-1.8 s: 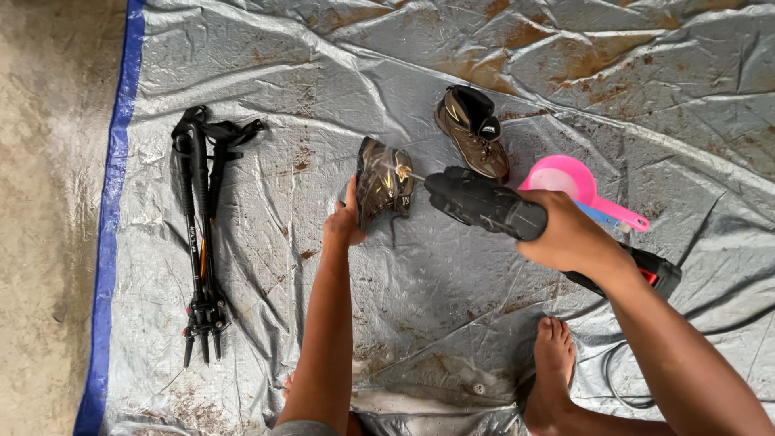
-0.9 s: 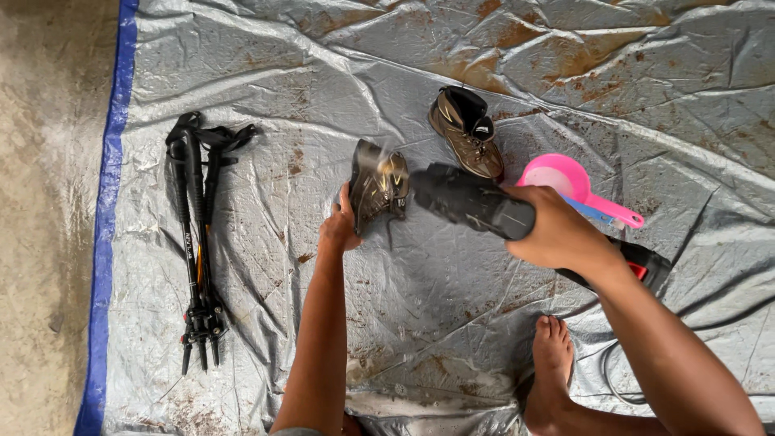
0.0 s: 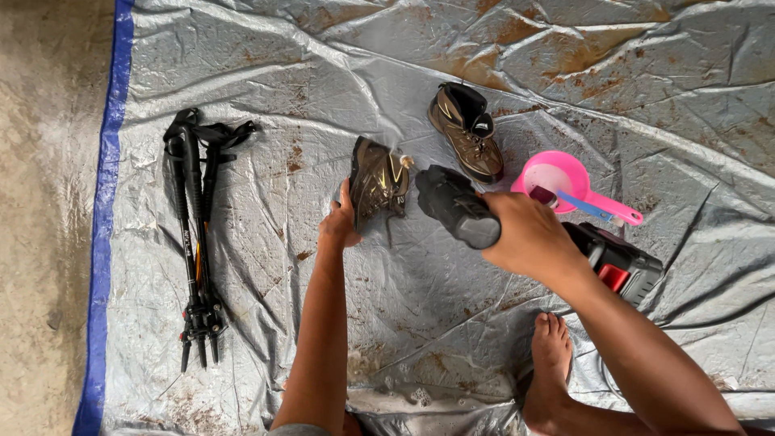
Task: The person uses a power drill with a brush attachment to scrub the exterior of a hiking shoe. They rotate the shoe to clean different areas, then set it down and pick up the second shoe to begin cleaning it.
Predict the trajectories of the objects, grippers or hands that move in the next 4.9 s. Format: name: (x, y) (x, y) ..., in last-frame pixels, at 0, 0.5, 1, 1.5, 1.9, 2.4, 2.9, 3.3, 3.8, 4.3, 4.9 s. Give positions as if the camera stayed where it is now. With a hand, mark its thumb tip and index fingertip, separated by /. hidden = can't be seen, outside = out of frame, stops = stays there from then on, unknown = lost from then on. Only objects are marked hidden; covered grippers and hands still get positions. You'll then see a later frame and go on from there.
black cordless pressure washer gun: (475, 220) (460, 239) (444, 247) (460, 234) (445, 230) (456, 293) (457, 284) (459, 278) (458, 267) (462, 260) (466, 268)
brown hiking shoe: (377, 182) (377, 182) (377, 180) (377, 181) (373, 180) (374, 175) (375, 162) (378, 162) (378, 162) (375, 169) (377, 169)
left hand: (361, 241)/(343, 181) (360, 242)/(343, 182) (361, 242)/(343, 181) (363, 239)/(343, 181) (363, 232)/(342, 178) (359, 227)/(340, 169) (365, 207)/(339, 165) (364, 211)/(340, 168) (366, 214)/(344, 180) (368, 222)/(344, 193) (369, 221)/(343, 194)
right hand: (491, 239)/(479, 228) (485, 258)/(466, 235) (468, 268)/(446, 236) (488, 259)/(470, 236) (466, 246)/(459, 225) (472, 304)/(470, 278) (489, 300)/(474, 274) (484, 290)/(469, 262) (486, 280)/(472, 254) (478, 271)/(466, 250) (486, 281)/(471, 255)

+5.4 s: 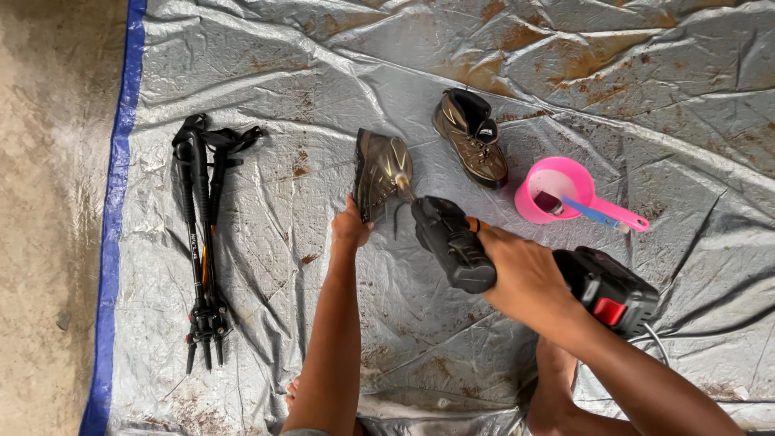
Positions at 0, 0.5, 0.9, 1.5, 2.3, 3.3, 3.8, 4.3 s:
black cordless pressure washer gun: (467, 260) (475, 262) (462, 252) (457, 257) (465, 267) (487, 263) stops
brown hiking shoe: (381, 172) (383, 172) (382, 171) (381, 172) (383, 173) (384, 173) (382, 177) (361, 200)
left hand: (372, 225)/(347, 196) (375, 227)/(348, 197) (376, 230)/(350, 199) (377, 228)/(348, 197) (374, 226)/(351, 197) (373, 227)/(350, 197) (375, 219)/(351, 204) (364, 235)/(358, 233)
right hand: (495, 283)/(478, 253) (481, 277)/(473, 255) (470, 260)/(468, 245) (474, 270)/(467, 249) (488, 276)/(478, 259) (472, 266)/(481, 220) (474, 268)/(482, 224) (412, 295)/(427, 240)

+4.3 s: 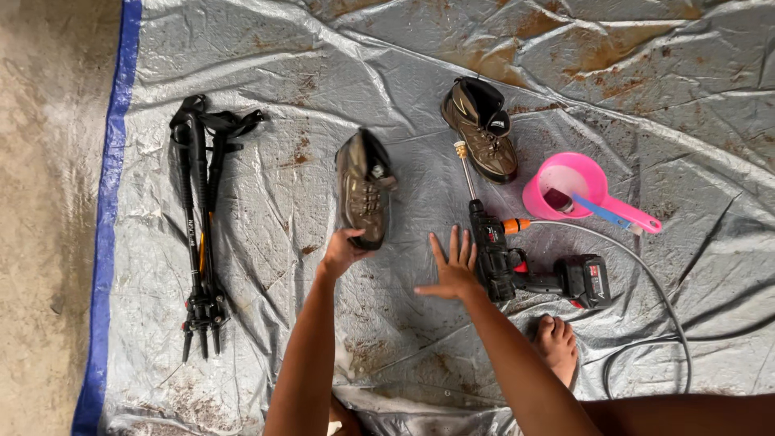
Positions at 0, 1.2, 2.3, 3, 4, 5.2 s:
brown hiking shoe: (364, 190) (361, 195) (267, 216) (263, 225) (255, 217) (250, 227)
left hand: (366, 226)/(360, 224) (357, 195)/(342, 186) (261, 221)/(244, 216) (258, 231)/(233, 225) (254, 226)/(226, 215) (414, 286)/(409, 217)
right hand: (414, 289)/(432, 233) (417, 298)/(433, 231) (422, 300)/(437, 230) (426, 299)/(439, 228) (423, 301)/(438, 229) (468, 157)/(485, 108)

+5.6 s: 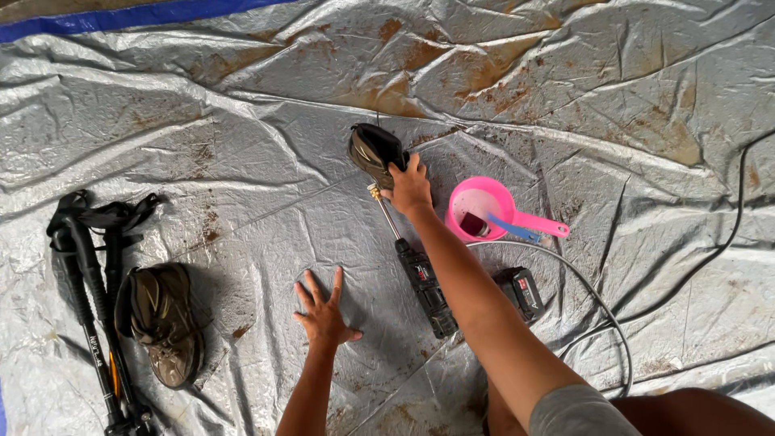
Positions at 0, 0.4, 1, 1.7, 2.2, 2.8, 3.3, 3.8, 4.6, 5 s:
brown hiking shoe: (378, 157) (379, 160) (383, 165) (376, 177) (354, 247) (354, 273) (348, 298) (356, 286) (356, 293) (352, 299)
left hand: (361, 341)/(338, 268) (362, 341)/(337, 269) (360, 340)/(336, 268) (360, 340)/(336, 267) (359, 340)/(319, 270) (330, 286)/(341, 246) (345, 328)/(315, 322) (343, 292)/(330, 285) (342, 290)/(327, 259) (318, 280)/(318, 271)
right hand: (381, 192)/(390, 166) (386, 196)/(392, 172) (391, 196)/(397, 177) (376, 215)/(386, 199) (352, 284)/(359, 264) (353, 305)/(357, 284) (356, 287)/(352, 264) (342, 284)/(343, 258) (353, 274)/(354, 275) (334, 274)/(336, 273)

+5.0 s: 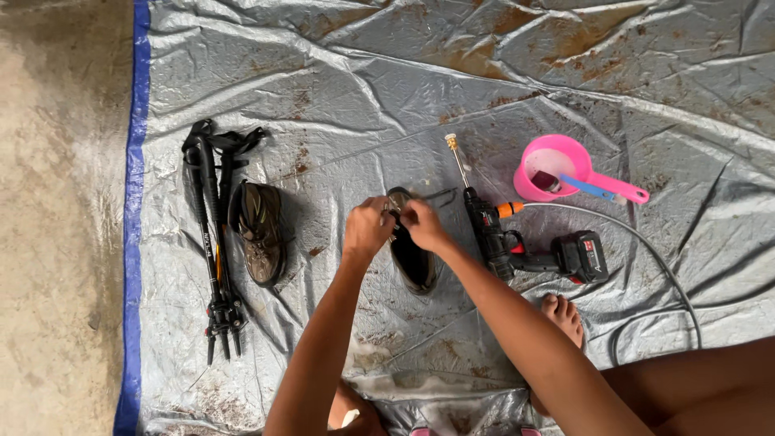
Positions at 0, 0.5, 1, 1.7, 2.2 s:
left hand: (386, 214)/(388, 206) (375, 223)/(381, 219) (398, 230)/(383, 220) (401, 242)/(399, 215) (399, 238)/(392, 229)
right hand: (399, 215)/(402, 213) (389, 194)/(391, 202) (428, 161)/(432, 164) (430, 240)/(428, 220) (434, 238)/(435, 230)

